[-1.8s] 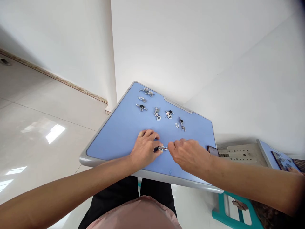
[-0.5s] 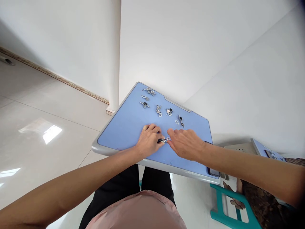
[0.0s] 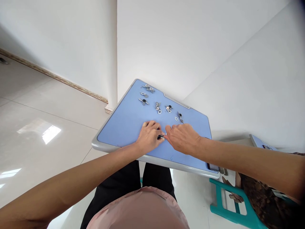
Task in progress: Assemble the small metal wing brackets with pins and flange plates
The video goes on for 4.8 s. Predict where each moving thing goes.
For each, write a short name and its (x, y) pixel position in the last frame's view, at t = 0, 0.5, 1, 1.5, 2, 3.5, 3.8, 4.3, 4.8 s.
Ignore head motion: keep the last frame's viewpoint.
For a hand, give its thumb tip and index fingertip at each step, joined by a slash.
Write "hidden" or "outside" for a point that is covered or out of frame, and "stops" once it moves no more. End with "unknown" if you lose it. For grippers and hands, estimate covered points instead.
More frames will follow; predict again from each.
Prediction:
right hand: (170, 136)/(172, 134) (170, 136)/(172, 132) (169, 134)/(172, 132) (170, 133)/(175, 133) (171, 131)/(177, 134) (174, 136)/(175, 134) (169, 138)/(178, 138) (169, 136)/(176, 134) (171, 137)/(174, 133)

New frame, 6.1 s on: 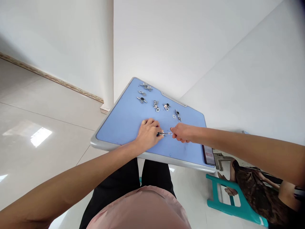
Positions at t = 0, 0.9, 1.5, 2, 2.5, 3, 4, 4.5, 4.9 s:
right hand: (170, 128)/(174, 137) (175, 133)/(173, 135) (178, 135)/(173, 134) (177, 135)/(174, 136) (178, 129)/(174, 125) (172, 136)/(169, 130) (179, 138)/(175, 134) (179, 138)/(174, 139) (171, 127)/(176, 133)

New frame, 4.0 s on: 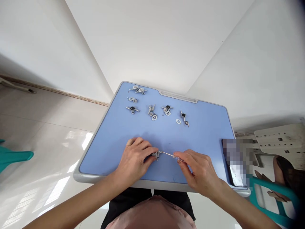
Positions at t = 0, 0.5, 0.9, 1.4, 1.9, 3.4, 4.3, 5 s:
metal wing bracket with black knob: (156, 155) (156, 155) (157, 155) (155, 154) (156, 154) (157, 155) (163, 155) (157, 153)
small clear-handled screwdriver: (175, 156) (168, 154) (165, 149) (166, 152) (165, 144) (172, 135) (173, 141) (165, 142)
left hand: (155, 153)/(159, 151) (155, 154)/(159, 152) (154, 154)/(159, 153) (154, 154)/(158, 151) (156, 154)/(159, 153) (156, 154)/(160, 152) (163, 157)/(167, 150) (154, 155)/(158, 147)
right hand: (181, 160)/(174, 156) (182, 159)/(173, 161) (168, 144)/(177, 151) (173, 152)/(175, 150) (164, 151)/(158, 146) (172, 144)/(172, 147) (170, 151)/(170, 152) (164, 153)/(165, 156)

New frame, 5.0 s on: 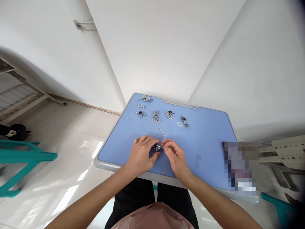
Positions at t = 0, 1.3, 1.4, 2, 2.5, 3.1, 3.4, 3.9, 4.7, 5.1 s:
small clear-handled screwdriver: (165, 138) (162, 137) (162, 137) (161, 136) (159, 137) (171, 139) (168, 142) (166, 142) (160, 143) (163, 140)
left hand: (156, 150)/(160, 144) (159, 148)/(159, 142) (158, 148)/(158, 143) (157, 145)/(158, 146) stops
right hand: (164, 146)/(165, 150) (165, 146)/(164, 148) (165, 145)/(163, 147) (164, 144)/(162, 147) (163, 143)/(160, 146) (173, 140)/(167, 138) (170, 143)/(166, 143) (168, 142)/(165, 143) (170, 140)/(168, 143) (170, 140)/(169, 138)

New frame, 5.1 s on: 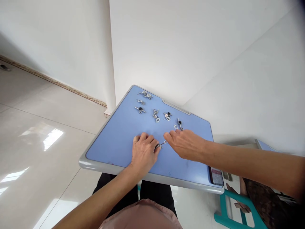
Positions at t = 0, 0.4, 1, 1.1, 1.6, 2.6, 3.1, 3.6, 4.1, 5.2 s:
small clear-handled screwdriver: (165, 142) (167, 141) (167, 142) (168, 143) (164, 143) (166, 141) (168, 143) (164, 143) (160, 146) (172, 149)
left hand: (158, 144)/(158, 146) (158, 144)/(158, 146) (158, 144)/(158, 147) (159, 144)/(159, 146) (158, 144)/(159, 146) (159, 145)/(159, 145) (159, 146)/(159, 146) (158, 149)/(158, 147) (156, 149)/(157, 149) (153, 148)/(154, 147)
right hand: (173, 142)/(171, 141) (174, 141)/(171, 139) (173, 143)/(173, 142) (172, 143)/(174, 143) (174, 142)/(169, 142) (171, 142)/(169, 139) (170, 138)/(176, 144) (165, 150)/(160, 146) (162, 153)/(156, 154) (171, 149)/(166, 150)

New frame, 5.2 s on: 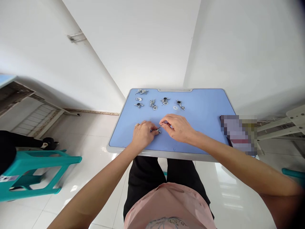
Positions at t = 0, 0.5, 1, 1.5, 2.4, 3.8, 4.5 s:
small clear-handled screwdriver: (164, 124) (162, 124) (161, 123) (160, 123) (157, 123) (156, 125) (159, 125)
right hand: (163, 124)/(160, 126) (160, 123)/(158, 126) (159, 123)/(158, 126) (160, 123)/(158, 126) (156, 119)/(158, 117) (154, 120)/(163, 120) (161, 127)/(161, 128)

